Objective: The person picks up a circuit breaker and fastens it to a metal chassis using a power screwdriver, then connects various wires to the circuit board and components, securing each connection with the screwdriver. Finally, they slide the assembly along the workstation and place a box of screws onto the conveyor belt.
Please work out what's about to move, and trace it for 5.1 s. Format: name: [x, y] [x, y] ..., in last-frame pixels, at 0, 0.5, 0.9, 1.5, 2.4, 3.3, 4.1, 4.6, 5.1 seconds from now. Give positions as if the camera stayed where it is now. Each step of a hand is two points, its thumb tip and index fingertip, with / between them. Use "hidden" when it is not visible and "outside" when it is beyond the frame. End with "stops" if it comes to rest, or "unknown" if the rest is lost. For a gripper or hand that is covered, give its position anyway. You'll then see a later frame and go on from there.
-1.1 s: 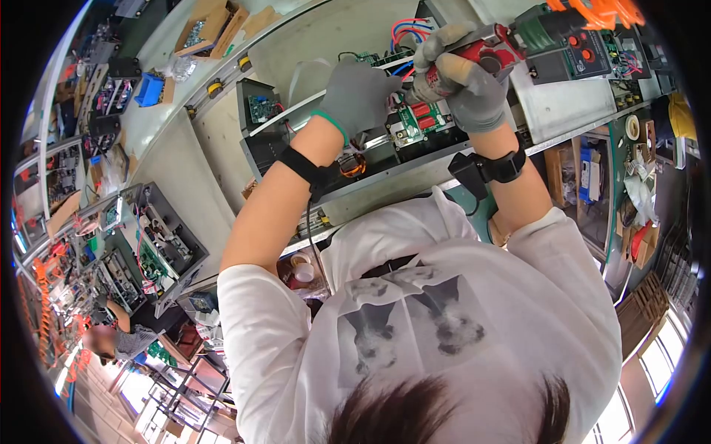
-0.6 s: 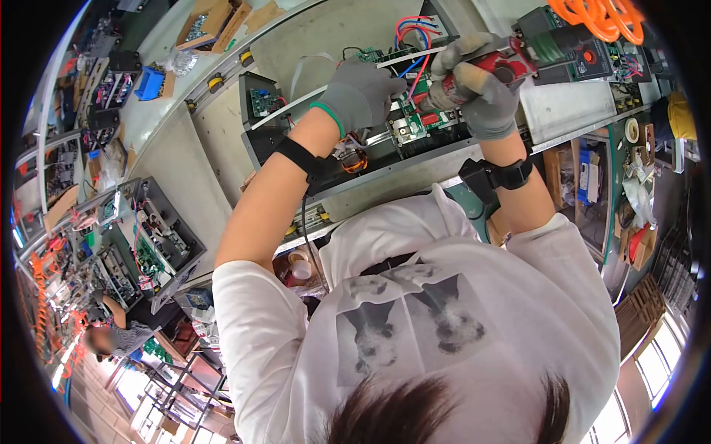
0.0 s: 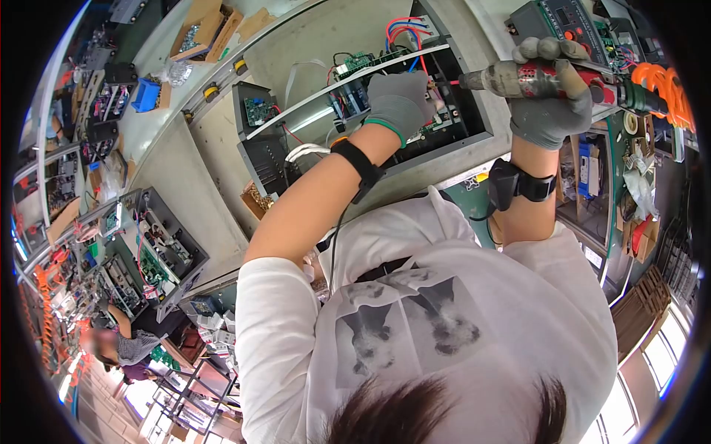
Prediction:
red pneumatic screwdriver: [544, 81] [518, 76] [515, 79] [491, 71] [454, 85] [443, 69] [533, 102] [545, 98] [562, 101]
blue wire: [414, 63] [411, 68] [405, 63] [399, 65] stops
left hand: [433, 108]/[416, 94] [385, 99]/[399, 92] [379, 94]/[390, 88] [380, 91]/[390, 85] [368, 94]/[376, 94] [363, 95]/[364, 88] [397, 111]/[416, 114] [418, 101]/[437, 114] [410, 110]/[398, 99]
right hand: [563, 67]/[565, 46] [527, 62]/[530, 42] [514, 66]/[515, 45] [457, 70]/[465, 47] [401, 99]/[402, 82] [399, 79]/[401, 51] [549, 100]/[550, 60] [569, 89]/[568, 58] [584, 93]/[583, 72]

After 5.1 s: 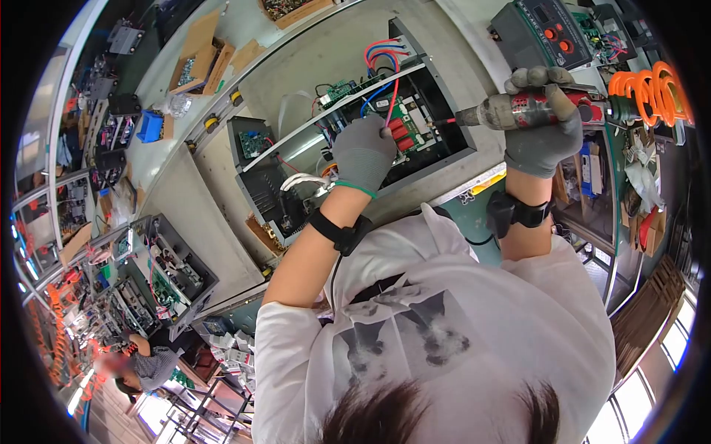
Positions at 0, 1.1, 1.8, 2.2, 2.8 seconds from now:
red pneumatic screwdriver: [533, 109] [498, 88] [477, 90] [448, 78] [468, 70]
red wire: [394, 93] [404, 84] [401, 87] [396, 84] [377, 83]
left hand: [392, 133]/[380, 124] [415, 119]/[399, 119] [415, 147]/[399, 122] [413, 145]/[399, 129] [400, 146]/[382, 121]
right hand: [556, 96]/[554, 73] [482, 78]/[490, 61] [441, 93]/[445, 71] [403, 99]/[412, 83] [415, 84]/[425, 58]

